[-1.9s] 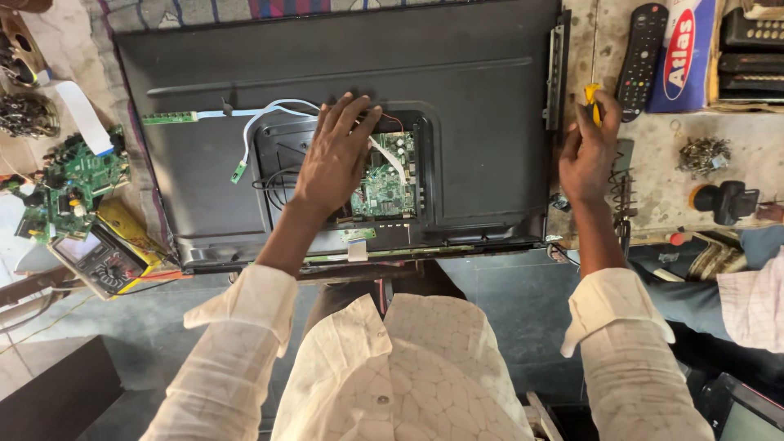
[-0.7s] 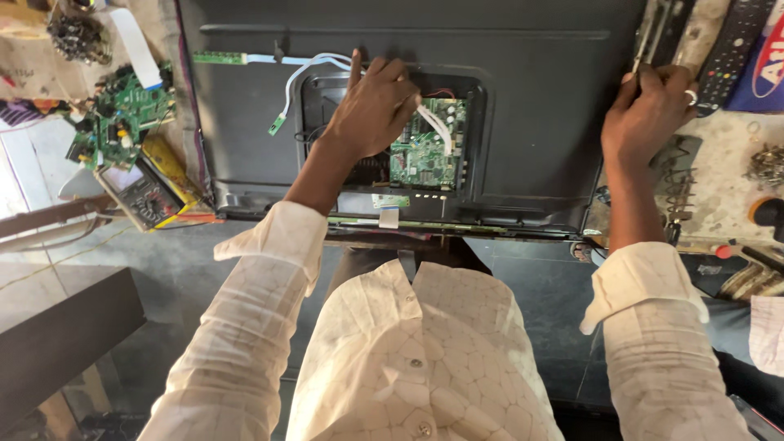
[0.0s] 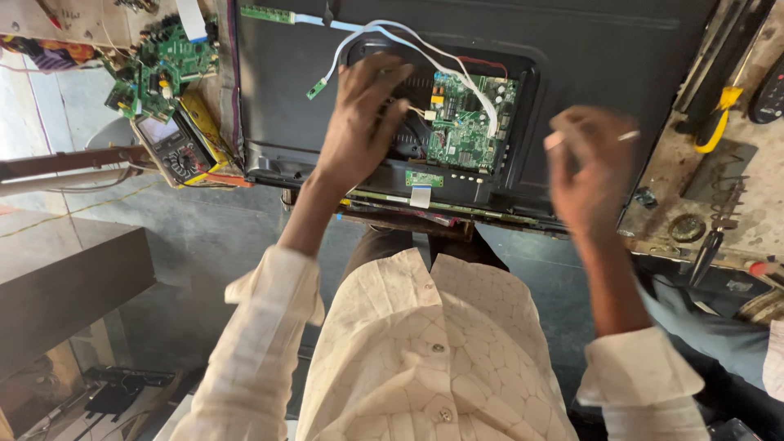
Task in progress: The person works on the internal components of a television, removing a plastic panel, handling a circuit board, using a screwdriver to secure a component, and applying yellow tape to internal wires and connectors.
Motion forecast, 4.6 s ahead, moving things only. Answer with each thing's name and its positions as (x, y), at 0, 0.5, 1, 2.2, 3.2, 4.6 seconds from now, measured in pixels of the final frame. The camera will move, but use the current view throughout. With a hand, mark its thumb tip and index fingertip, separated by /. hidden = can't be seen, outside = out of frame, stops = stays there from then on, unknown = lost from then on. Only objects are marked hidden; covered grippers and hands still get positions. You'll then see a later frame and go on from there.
left hand: (405, 103)/(406, 66) (169, 287)/(182, 221) (372, 227)/(379, 195) (376, 237)/(390, 194) (382, 223)/(394, 189) (377, 215)/(394, 192)
right hand: (555, 141)/(556, 128) (418, 218)/(411, 189) (419, 222)/(408, 193) (423, 220)/(418, 194) (427, 207)/(431, 194) (423, 209)/(426, 194)

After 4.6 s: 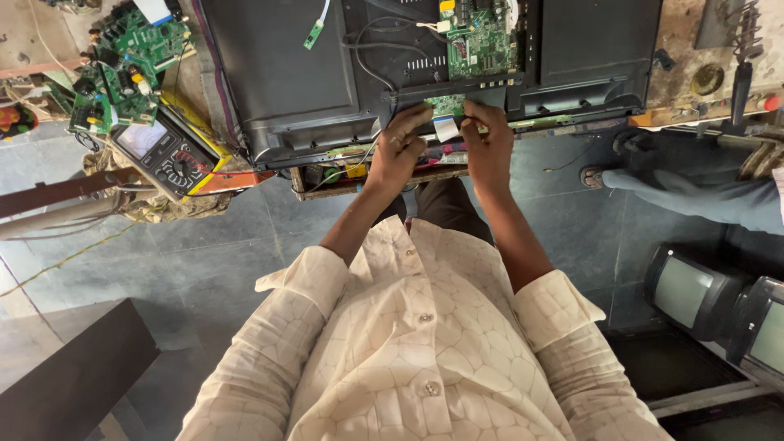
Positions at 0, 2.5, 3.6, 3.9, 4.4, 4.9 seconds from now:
yellow tape roll: hidden hidden (352, 236) (361, 235) (374, 208) (402, 150)
red plastic stool: hidden hidden (416, 253) (423, 239) (424, 223) (425, 196)
right hand: (466, 122)/(465, 104) (513, 244)/(515, 223) (426, 253)/(418, 225) (410, 229)/(411, 207) (402, 201)/(401, 190) (429, 212)/(423, 208)

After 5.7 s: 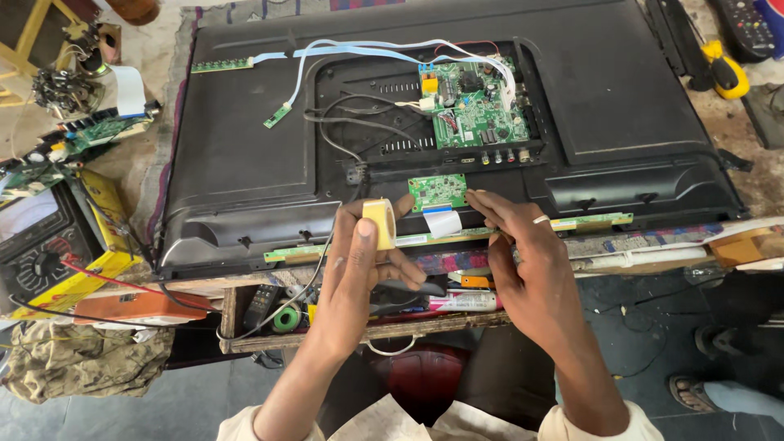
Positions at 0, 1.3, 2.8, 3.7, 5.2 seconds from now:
small green circuit board with ribbon cable: (437, 191) (442, 191) (429, 190) (440, 205) (438, 224)
yellow tape roll: (379, 224) (373, 227) (380, 228) (367, 122) (380, 129)
left hand: (360, 222)/(385, 213) (345, 223)/(390, 210) (361, 231)/(389, 213) (382, 138)/(386, 130) (391, 140)/(377, 134)
right hand: (496, 242)/(481, 192) (480, 232)/(477, 197) (437, 240)/(445, 198) (442, 246)/(452, 204) (433, 248)/(443, 224)

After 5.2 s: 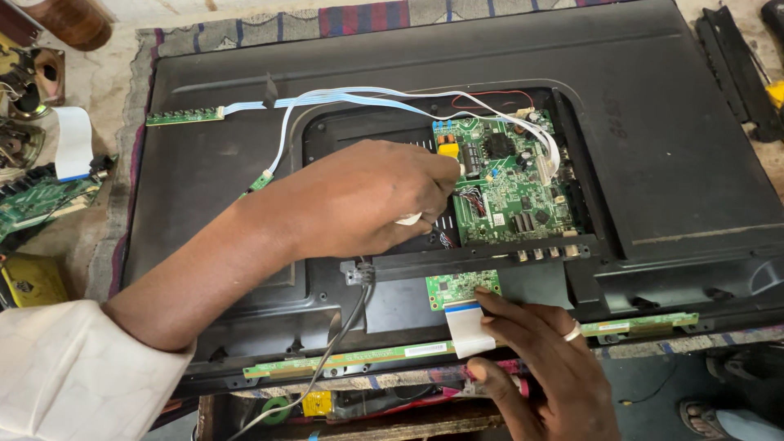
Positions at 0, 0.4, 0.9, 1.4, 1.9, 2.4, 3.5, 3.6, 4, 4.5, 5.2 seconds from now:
small green circuit board with ribbon cable: (463, 289) (462, 293) (466, 297) (461, 296) (464, 299) (458, 291) (467, 295) (466, 296) (474, 298) (453, 308) (453, 308)
yellow tape roll: (409, 218) (409, 224) (414, 227) (420, 222) (399, 227) hidden hidden (419, 377) (391, 388) outside outside
left hand: (424, 232)/(406, 224) (416, 234)/(415, 231) (426, 237)/(431, 233) (431, 233)/(437, 232) (416, 244)/(429, 237) (403, 348)/(420, 337) (440, 356)/(454, 342) (443, 350)/(453, 340) (444, 384)/(431, 351) outside/(375, 385) outside/(411, 428)
right hand: (474, 362)/(485, 327) (472, 360)/(482, 317) (474, 366)/(486, 322) (458, 375)/(463, 321) (462, 379)/(466, 326) (460, 376)/(466, 314) (520, 339)/(524, 318) (519, 338)/(524, 320) (526, 336)/(527, 326) outside/(454, 440) outside/(454, 414)

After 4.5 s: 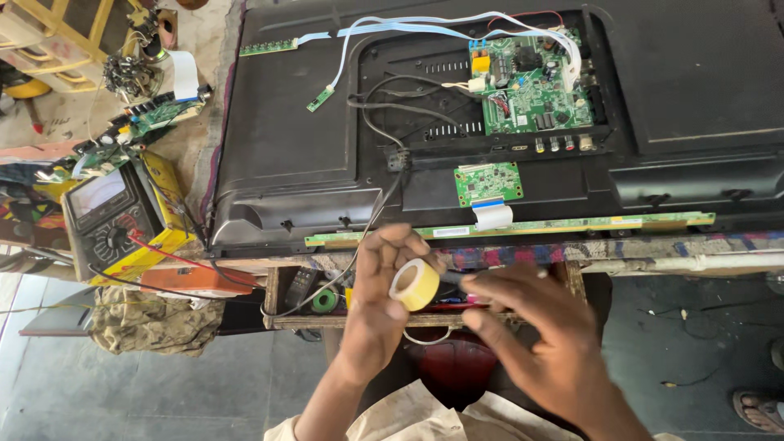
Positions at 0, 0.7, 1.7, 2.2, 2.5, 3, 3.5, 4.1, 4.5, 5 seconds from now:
yellow tape roll: (415, 284) (447, 304) (448, 307) (451, 312) (450, 312) (455, 309) (449, 316) stops
left hand: (400, 299)/(412, 234) (449, 325)/(441, 275) (435, 307)/(447, 295) (431, 304)/(452, 302) (429, 302)/(447, 299) (429, 301)/(450, 295) (429, 305)/(455, 300) (441, 312)/(458, 308) (437, 312)/(456, 307) (446, 313)/(447, 308)
right hand: (474, 315)/(475, 279) (478, 322)/(478, 276) (472, 336)/(480, 284) (467, 329)/(468, 299) (469, 329)/(468, 296) (467, 325)/(471, 289) (471, 328)/(467, 303) (469, 330)/(471, 318) (473, 329)/(477, 304) (470, 321)/(470, 305)

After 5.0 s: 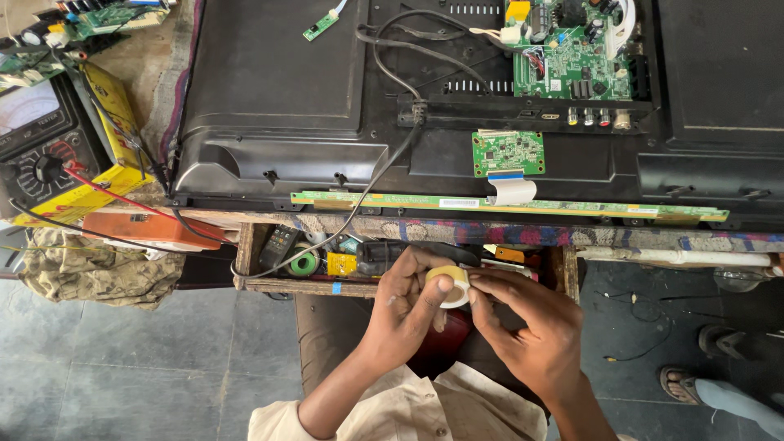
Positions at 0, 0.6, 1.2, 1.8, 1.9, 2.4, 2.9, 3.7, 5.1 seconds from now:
yellow tape roll: (448, 287) (448, 286) (448, 291) (446, 295) (447, 295) (452, 292) (446, 294) (456, 307) (441, 308)
left hand: (447, 279)/(446, 271) (456, 289)/(451, 275) (468, 294)/(453, 275) (467, 296)/(454, 278) (468, 298)/(454, 279) (462, 299)/(458, 280) (463, 299)/(451, 283) (464, 307)/(461, 293) (456, 320)/(451, 296)
right hand: (473, 290)/(476, 274) (473, 298)/(475, 280) (477, 304)/(476, 286) (479, 310)/(478, 293) (477, 310)/(480, 294) (486, 308)/(485, 299) (474, 312)/(477, 294) (482, 312)/(490, 310) (459, 324)/(493, 303)

